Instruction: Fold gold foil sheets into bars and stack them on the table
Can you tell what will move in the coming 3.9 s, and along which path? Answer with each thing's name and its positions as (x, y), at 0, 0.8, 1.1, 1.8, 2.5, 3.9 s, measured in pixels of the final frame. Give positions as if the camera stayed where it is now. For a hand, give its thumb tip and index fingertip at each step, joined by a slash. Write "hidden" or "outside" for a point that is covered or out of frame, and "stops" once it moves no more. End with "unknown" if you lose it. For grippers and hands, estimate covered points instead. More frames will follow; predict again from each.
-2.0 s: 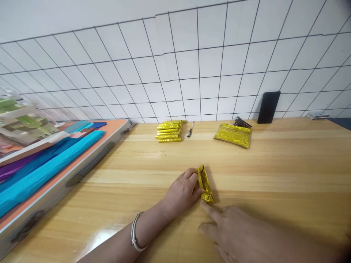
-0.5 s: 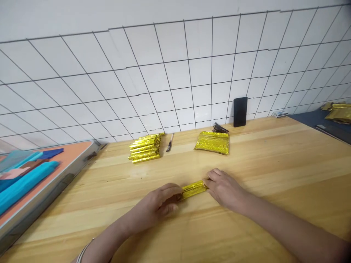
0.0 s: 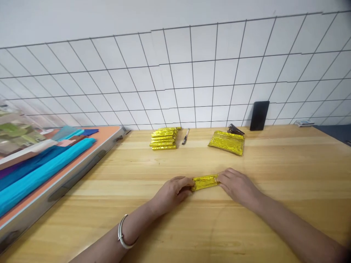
left hand: (189, 191)/(195, 186) (191, 188)/(194, 190) (191, 186)/(193, 190) (191, 184)/(193, 181) (194, 184)/(198, 184) (204, 205)/(202, 183)
right hand: (222, 183)/(219, 184) (220, 180)/(222, 184) (218, 177)/(221, 182) (218, 177)/(220, 180) (219, 178)/(218, 171) (218, 178)/(215, 178)

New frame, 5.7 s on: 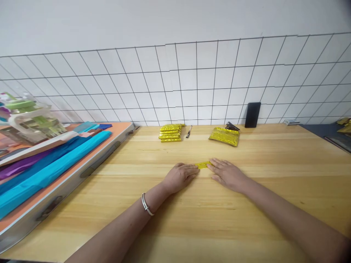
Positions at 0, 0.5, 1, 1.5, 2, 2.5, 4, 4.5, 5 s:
folded gold foil sheet: (203, 165) (208, 165) (210, 164) (203, 165) (207, 164) (212, 164) (221, 161) stops
left hand: (196, 176)/(201, 171) (199, 166)/(199, 167) (201, 168)/(203, 169) (202, 185)/(202, 167) (212, 181)/(209, 161) (215, 182)/(210, 164) (219, 165)/(221, 168) (213, 172)/(220, 159) (214, 169)/(220, 160)
right hand: (213, 178)/(208, 166) (219, 169)/(214, 165) (218, 167)/(215, 165) (208, 180)/(205, 163) (209, 177)/(206, 162) (218, 171)/(213, 160) (225, 157)/(224, 162) (229, 156)/(225, 160) (229, 158)/(226, 160)

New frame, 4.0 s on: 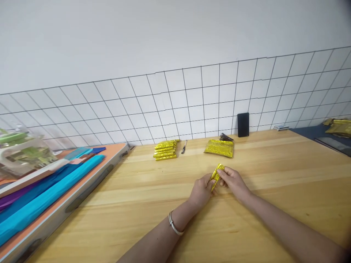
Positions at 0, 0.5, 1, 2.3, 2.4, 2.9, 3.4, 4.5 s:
folded gold foil sheet: (216, 176) (219, 176) (218, 176) (209, 177) (209, 177) (208, 179) stops
left hand: (215, 180)/(217, 183) (209, 188)/(216, 173) (210, 186)/(216, 174) (204, 180)/(202, 178) (204, 179)/(201, 178) (203, 182)/(199, 182) (200, 183)/(202, 184) (197, 182)/(199, 184)
right hand: (219, 171)/(219, 177) (224, 169)/(220, 174) (224, 171)/(221, 174) (218, 181)/(217, 180) (219, 181)/(217, 180) (218, 182)/(220, 183) (218, 183)/(216, 185) (218, 182)/(216, 184)

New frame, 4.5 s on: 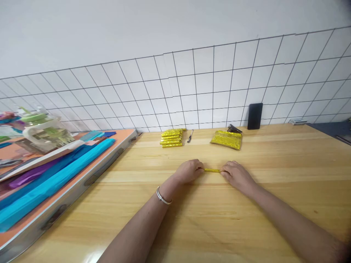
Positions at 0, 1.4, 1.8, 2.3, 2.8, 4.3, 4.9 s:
folded gold foil sheet: (212, 170) (213, 170) (215, 169) (216, 173) (214, 172) (214, 165) (215, 160)
left hand: (202, 170)/(204, 172) (203, 171)/(200, 170) (205, 171)/(205, 169) (213, 173)/(214, 173) (208, 175)/(216, 172) (202, 167)/(199, 168) (204, 160)/(196, 166)
right hand: (223, 172)/(221, 174) (223, 172)/(222, 169) (225, 169)/(224, 172) (219, 174)/(219, 175) (221, 174)/(215, 174) (226, 167)/(227, 170) (230, 163)/(235, 168)

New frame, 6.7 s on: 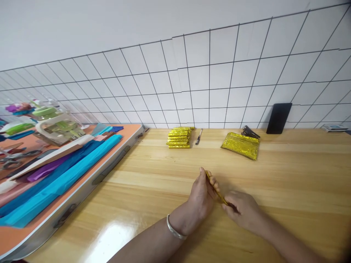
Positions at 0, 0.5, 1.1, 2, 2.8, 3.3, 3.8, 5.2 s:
folded gold foil sheet: (220, 196) (214, 205) (216, 205) (219, 209) (217, 191) (223, 190) (227, 191) (222, 178)
left hand: (201, 166)/(211, 175) (198, 166)/(200, 185) (199, 164)/(203, 185) (200, 165)/(201, 185) (202, 160)/(209, 165) (222, 177)/(227, 181) (224, 179)/(232, 185) (211, 169)/(211, 171)
right hand: (227, 205)/(232, 211) (216, 218)/(218, 214) (213, 207)/(216, 224) (215, 205)/(220, 224) (221, 200)/(227, 217) (224, 199)/(227, 215) unknown

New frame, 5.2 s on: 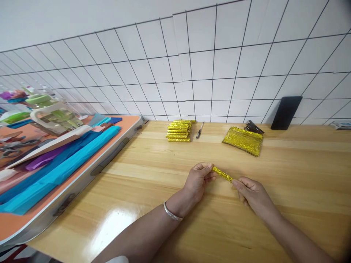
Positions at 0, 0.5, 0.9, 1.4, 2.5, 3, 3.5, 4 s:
folded gold foil sheet: (222, 174) (225, 174) (224, 176) (226, 177) (227, 177) (221, 183) (225, 181) (223, 186)
left hand: (212, 165)/(212, 167) (212, 168)/(206, 173) (210, 169)/(203, 175) (210, 169)/(201, 175) (212, 170)/(205, 175) (215, 179)/(212, 179) (219, 184)/(216, 185) (221, 189)/(221, 189)
right hand: (235, 181)/(236, 190) (239, 178)/(242, 187) (241, 179)/(247, 193) (245, 180)/(252, 194) (244, 179)/(248, 191) (234, 186)/(238, 197) (231, 188)/(230, 183) (229, 192)/(226, 188)

